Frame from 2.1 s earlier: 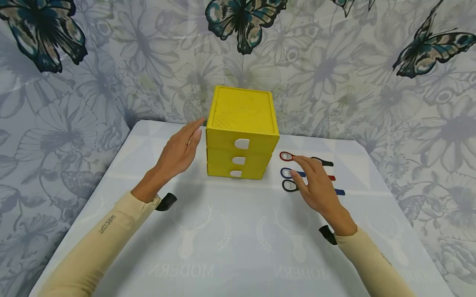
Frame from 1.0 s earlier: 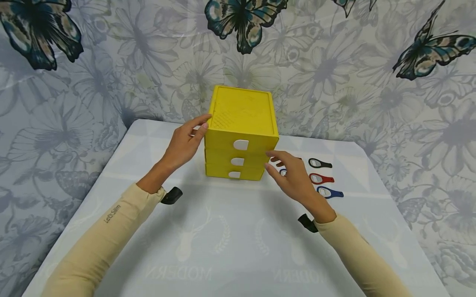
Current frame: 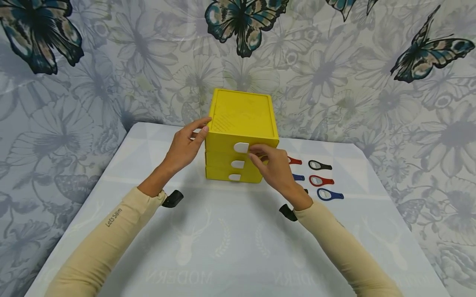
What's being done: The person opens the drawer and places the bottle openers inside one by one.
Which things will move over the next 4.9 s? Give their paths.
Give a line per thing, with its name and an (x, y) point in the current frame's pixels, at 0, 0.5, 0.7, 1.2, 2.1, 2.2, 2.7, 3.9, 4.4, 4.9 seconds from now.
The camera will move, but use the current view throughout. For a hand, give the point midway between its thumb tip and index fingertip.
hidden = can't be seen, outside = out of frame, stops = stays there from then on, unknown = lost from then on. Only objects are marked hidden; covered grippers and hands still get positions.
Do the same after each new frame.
yellow top drawer with white handle: (241, 146) (241, 146) (241, 147) (241, 152) (242, 160) (242, 162) (241, 167) (241, 171) stops
right hand: (248, 154) (246, 151) (246, 151) (247, 160) (247, 178) (247, 181) (247, 192) (259, 197) (282, 183) (290, 171)

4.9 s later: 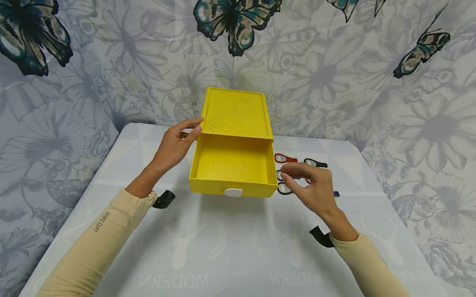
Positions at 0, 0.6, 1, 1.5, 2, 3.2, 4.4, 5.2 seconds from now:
black bottle opener: (287, 189) (287, 189) (290, 192) (290, 193) (289, 194) (293, 178) (294, 154) (277, 147)
right hand: (284, 174) (284, 185) (285, 192) (282, 195) (281, 196) (287, 178) (289, 156) (270, 151)

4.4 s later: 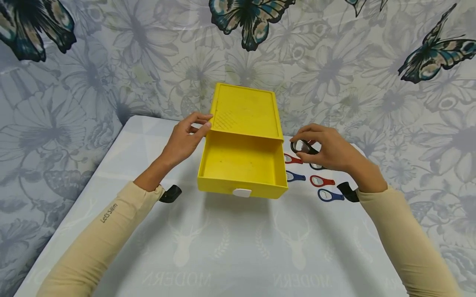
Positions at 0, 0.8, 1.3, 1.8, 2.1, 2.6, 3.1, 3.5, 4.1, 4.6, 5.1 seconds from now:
black bottle opener: (304, 148) (288, 139) (265, 142) (241, 149) (232, 153) (223, 160) (223, 167) stops
right hand: (297, 151) (280, 144) (257, 148) (231, 155) (224, 160) (215, 166) (213, 162) (223, 157) (248, 146) (273, 141) (292, 145)

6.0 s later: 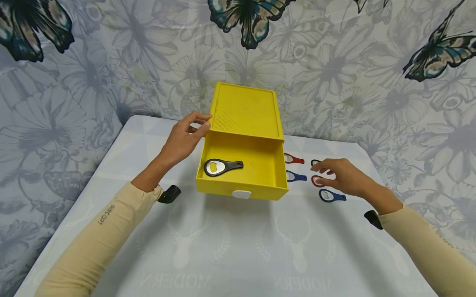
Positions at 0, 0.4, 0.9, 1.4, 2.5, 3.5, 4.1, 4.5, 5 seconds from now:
blue bottle opener: (332, 196) (332, 196) (329, 194) (328, 195) (328, 192) (326, 172) (320, 163) (311, 156) (303, 147)
right hand: (315, 178) (323, 189) (325, 201) (323, 201) (322, 195) (321, 175) (315, 167) (307, 159) (299, 150)

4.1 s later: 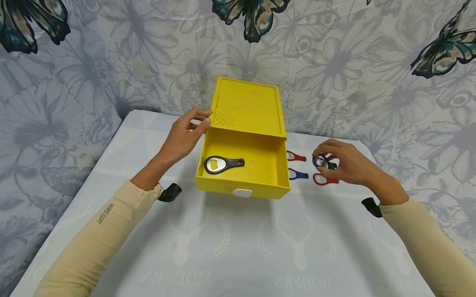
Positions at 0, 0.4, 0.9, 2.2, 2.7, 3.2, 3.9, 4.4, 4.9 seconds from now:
blue bottle opener: (324, 162) (315, 154) (307, 146) (263, 148) (259, 154) (258, 154) (256, 157) (261, 156) (261, 156)
right hand: (318, 165) (310, 157) (302, 148) (253, 151) (249, 157) (249, 157) (261, 160) (270, 175) (267, 200)

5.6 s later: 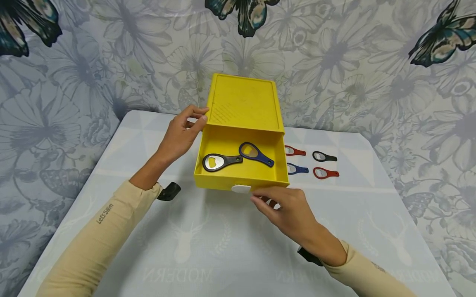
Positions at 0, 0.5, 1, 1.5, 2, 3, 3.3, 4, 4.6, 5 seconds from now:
yellow top drawer with white handle: (242, 165) (241, 165) (243, 156) (243, 147) (243, 141) stops
right hand: (251, 202) (248, 197) (248, 180) (247, 159) (248, 149) (249, 148) (250, 155) (244, 158) (244, 164) (244, 171)

